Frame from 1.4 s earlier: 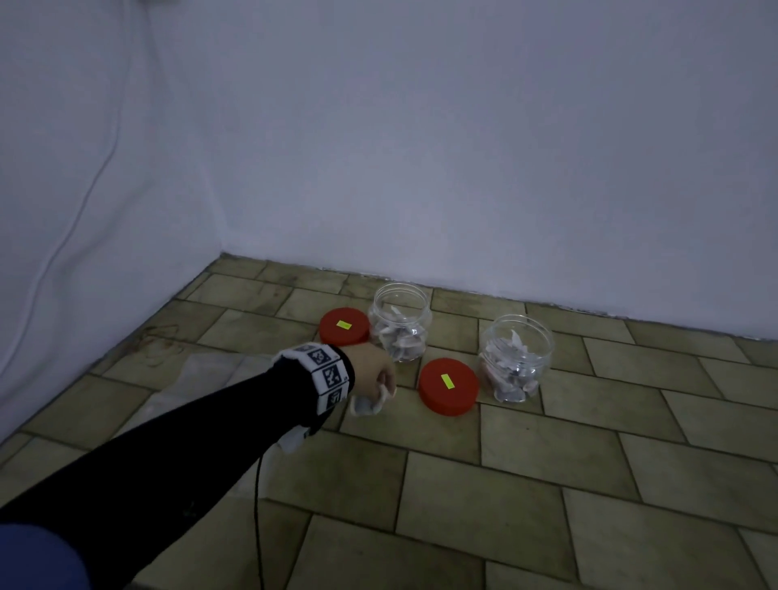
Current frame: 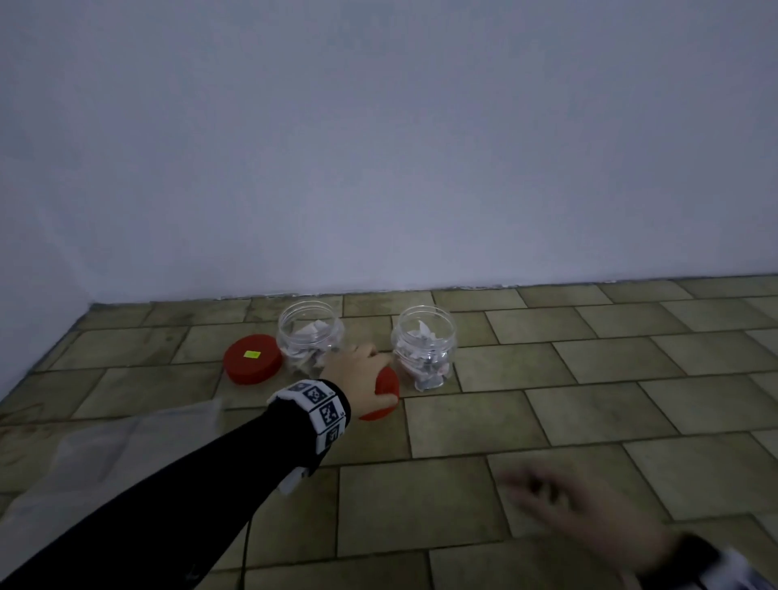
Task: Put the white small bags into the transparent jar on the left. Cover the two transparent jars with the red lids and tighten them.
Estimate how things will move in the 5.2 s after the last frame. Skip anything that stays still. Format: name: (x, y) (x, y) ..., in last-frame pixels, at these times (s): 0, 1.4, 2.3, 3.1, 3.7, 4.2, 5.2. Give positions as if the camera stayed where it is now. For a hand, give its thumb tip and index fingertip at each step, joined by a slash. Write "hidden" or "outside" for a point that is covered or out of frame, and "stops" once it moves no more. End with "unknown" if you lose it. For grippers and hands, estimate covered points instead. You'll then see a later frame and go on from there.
clear plastic jar: (424, 350) (419, 375) (414, 393) (410, 399) (407, 403) (403, 403) (400, 390)
red lid with yellow sticker: hidden (406, 330) (415, 351) (413, 356) (409, 359) (405, 361) (399, 337)

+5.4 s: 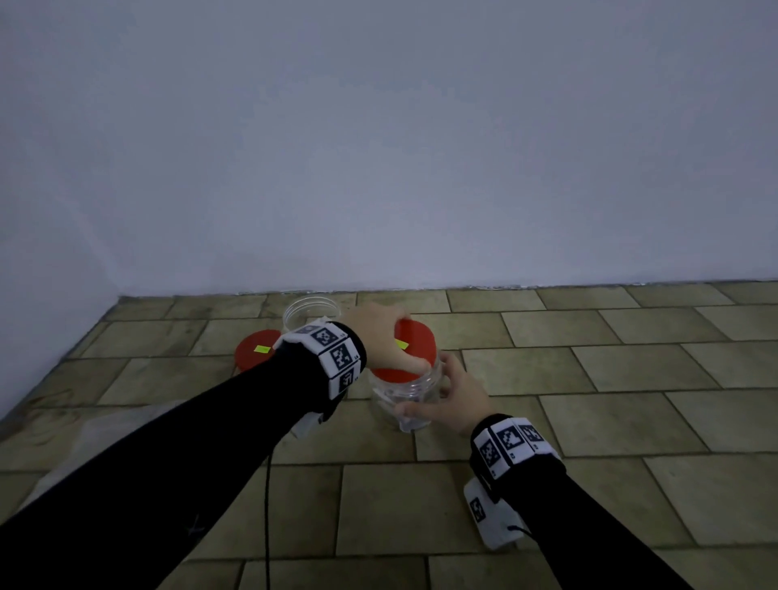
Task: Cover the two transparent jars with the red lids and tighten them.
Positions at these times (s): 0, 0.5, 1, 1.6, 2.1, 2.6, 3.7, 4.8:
clear plastic jar: (406, 397) (408, 406) (410, 406) (412, 410) (413, 411) (421, 416) (443, 420) (399, 383)
red lid with yellow sticker: (402, 349) (408, 363) (408, 364) (407, 363) (408, 365) (412, 367) (424, 369) (427, 346)
left hand: (435, 369)/(415, 326) (412, 397)/(437, 338) (428, 388)/(434, 333) (445, 382)/(424, 330) (443, 385)/(431, 334) (448, 388)/(427, 337) (470, 390)/(447, 339) (298, 314)/(284, 285)
right hand: (397, 413)/(427, 353) (395, 415)/(428, 354) (395, 415)/(425, 352) (400, 418)/(425, 355) (402, 419)/(428, 355) (406, 422)/(431, 358) (424, 422)/(444, 360) (333, 325)/(366, 275)

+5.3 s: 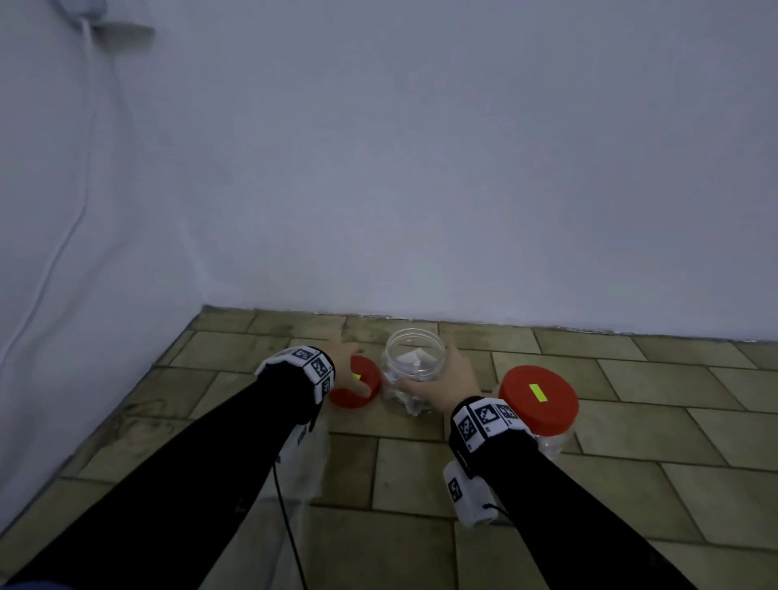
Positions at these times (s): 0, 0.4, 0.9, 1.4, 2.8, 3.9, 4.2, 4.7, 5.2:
clear plastic jar: (413, 372) (413, 376) (412, 399) (419, 445) (420, 455) stops
red lid with yellow sticker: (355, 380) (357, 368) (360, 352) (420, 396) (422, 412) stops
right hand: (386, 382)/(434, 349) (395, 391)/(430, 360) (402, 420)/(426, 372) (418, 455)/(431, 396) (414, 464)/(436, 398) stops

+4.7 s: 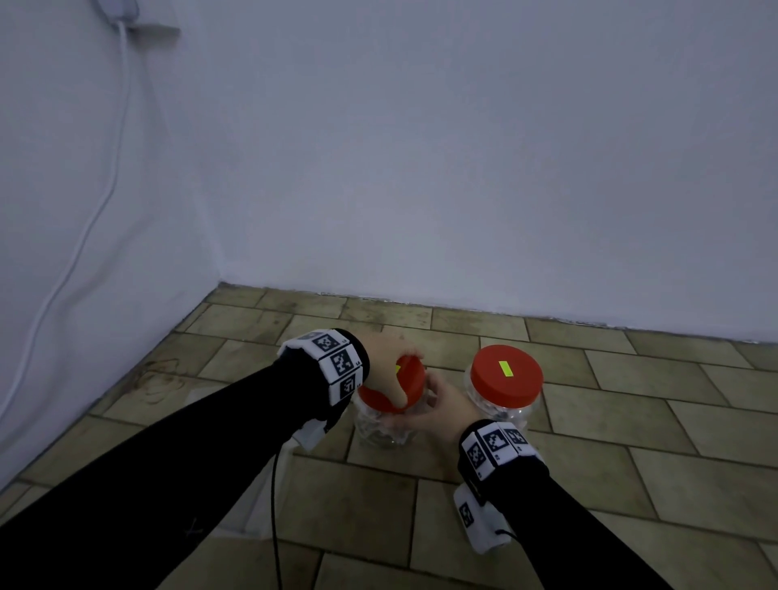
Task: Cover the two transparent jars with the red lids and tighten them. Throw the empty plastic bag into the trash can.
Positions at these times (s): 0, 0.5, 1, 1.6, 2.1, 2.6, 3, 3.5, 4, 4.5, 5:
clear plastic jar: (501, 410) (501, 410) (501, 410) (501, 410) (501, 410) (492, 406) (486, 373) (475, 331) (470, 316) (475, 316) (480, 315)
clear plastic jar: (389, 418) (389, 419) (389, 419) (388, 418) (410, 406) (429, 402) (428, 368) (430, 329) (430, 313) (425, 309) (425, 309)
red lid with yellow sticker: (507, 373) (507, 373) (507, 373) (507, 373) (507, 373) (499, 362) (494, 334) (486, 298) (482, 285) stops
red lid with yellow sticker: (391, 380) (391, 379) (391, 378) (391, 377) (415, 367) (433, 363) (432, 330) (433, 294) (433, 279) (426, 281) (426, 281)
left hand: (410, 404)/(421, 354) (413, 400)/(418, 352) (411, 403)/(415, 354) (419, 399)/(412, 351) (433, 398)/(426, 351) (442, 392)/(444, 347) (447, 353)/(440, 317) (444, 312)/(435, 287) (441, 295)/(436, 273) (432, 301)/(417, 275) (280, 418)/(256, 386)
right hand: (382, 423)/(409, 371) (384, 425)/(410, 373) (383, 426)/(408, 373) (382, 429)/(406, 373) (443, 379)/(447, 351) (483, 388)/(488, 350) (482, 362)/(482, 324) (474, 325)/(475, 293) (472, 303)/(473, 279) (441, 305)/(440, 288) (313, 391)/(304, 375)

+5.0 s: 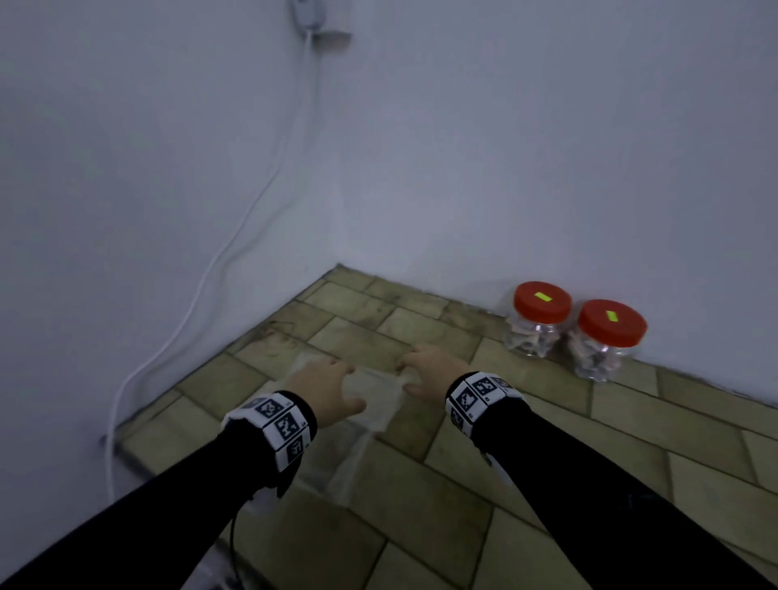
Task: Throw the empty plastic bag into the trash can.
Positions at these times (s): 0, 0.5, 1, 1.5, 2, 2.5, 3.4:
empty clear plastic bag: (322, 456) (291, 451) (298, 424) (289, 398) (235, 483) (58, 589) outside
empty clear plastic bag: (359, 408) (324, 401) (329, 373) (354, 358) (302, 433) (103, 545) outside
left hand: (369, 401)/(354, 365) (330, 475)/(307, 407) (301, 437)/(291, 391) (282, 399)/(274, 392) (225, 478)/(214, 457) outside/(27, 572) outside
right hand: (403, 384)/(397, 367) (351, 417)/(320, 385) (347, 402)/(353, 376) (359, 381)/(366, 368) (312, 461)/(319, 430) (123, 563)/(139, 525) outside

